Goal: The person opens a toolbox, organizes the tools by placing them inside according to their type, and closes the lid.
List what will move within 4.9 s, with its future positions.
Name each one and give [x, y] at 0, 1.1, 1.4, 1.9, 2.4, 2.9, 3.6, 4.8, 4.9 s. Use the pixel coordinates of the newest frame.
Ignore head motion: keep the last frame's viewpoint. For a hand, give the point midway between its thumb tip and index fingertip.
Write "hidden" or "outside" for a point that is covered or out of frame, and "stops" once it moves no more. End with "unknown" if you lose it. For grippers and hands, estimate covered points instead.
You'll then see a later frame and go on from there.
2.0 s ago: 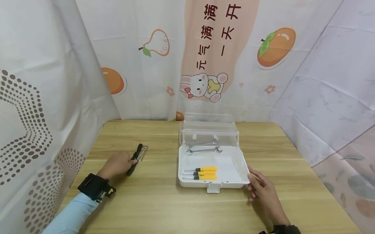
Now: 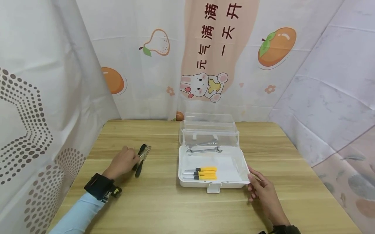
black-handled screwdriver: [141, 152] [142, 148] [143, 147] [143, 147] [142, 152] [142, 148] [144, 145] [154, 138] [155, 138]
left hand: [137, 163] [138, 158] [139, 156] [139, 156] [138, 161] [137, 156] [139, 154] [150, 146] [151, 145]

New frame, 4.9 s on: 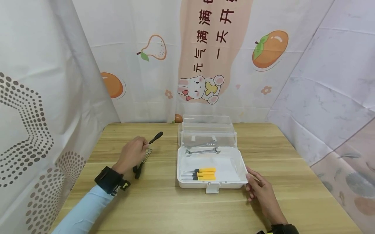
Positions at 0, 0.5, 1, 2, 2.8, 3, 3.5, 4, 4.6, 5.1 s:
black-handled screwdriver: [154, 140] [162, 135] [167, 134] [172, 133] [176, 132] [178, 131] [182, 129] [185, 128] [189, 128] [193, 129]
left hand: [150, 147] [158, 142] [163, 141] [168, 139] [173, 138] [175, 136] [178, 134] [182, 132] [186, 130] [191, 130]

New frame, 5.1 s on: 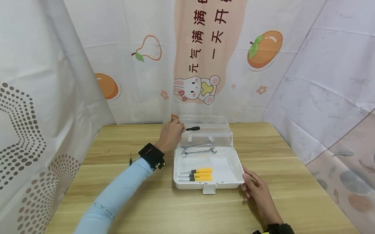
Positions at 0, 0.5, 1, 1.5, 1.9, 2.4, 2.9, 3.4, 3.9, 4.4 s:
black-handled screwdriver: hidden hidden [131, 170] [131, 170] [129, 171] [125, 171] [134, 157] [135, 152] [135, 156] [137, 151]
left hand: [187, 131] [183, 131] [141, 157] [138, 162] [136, 161] [135, 158] [137, 150] [133, 149] [124, 161] [127, 157]

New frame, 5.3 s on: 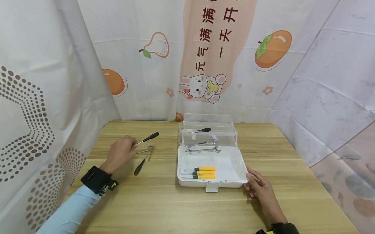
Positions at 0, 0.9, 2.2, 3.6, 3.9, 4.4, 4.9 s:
black-handled screwdriver: [147, 139] [152, 135] [164, 131] [172, 128] [174, 128] [177, 128] [182, 128]
left hand: [138, 146] [144, 142] [156, 137] [165, 134] [166, 134] [169, 133] [174, 132]

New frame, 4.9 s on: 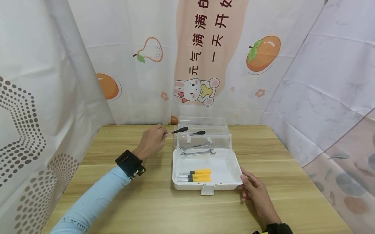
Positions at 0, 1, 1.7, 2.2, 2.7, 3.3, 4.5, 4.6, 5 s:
black-handled screwdriver: [176, 131] [188, 130] [194, 131] stops
black-handled screwdriver: [137, 168] [137, 168] [137, 168] [137, 168] [135, 170] [131, 176] [148, 179] [148, 181] [147, 183]
left hand: [169, 136] [181, 131] [186, 132] [147, 154] [145, 165] [142, 168] [142, 173] [140, 177] [136, 182]

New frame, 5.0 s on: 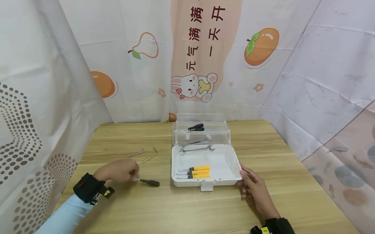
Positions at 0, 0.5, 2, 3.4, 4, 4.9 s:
black-handled screwdriver: [146, 181] [144, 157] [152, 136] [165, 132] [169, 131] [174, 130]
left hand: [135, 181] [134, 160] [144, 141] [157, 135] [162, 135] [168, 132]

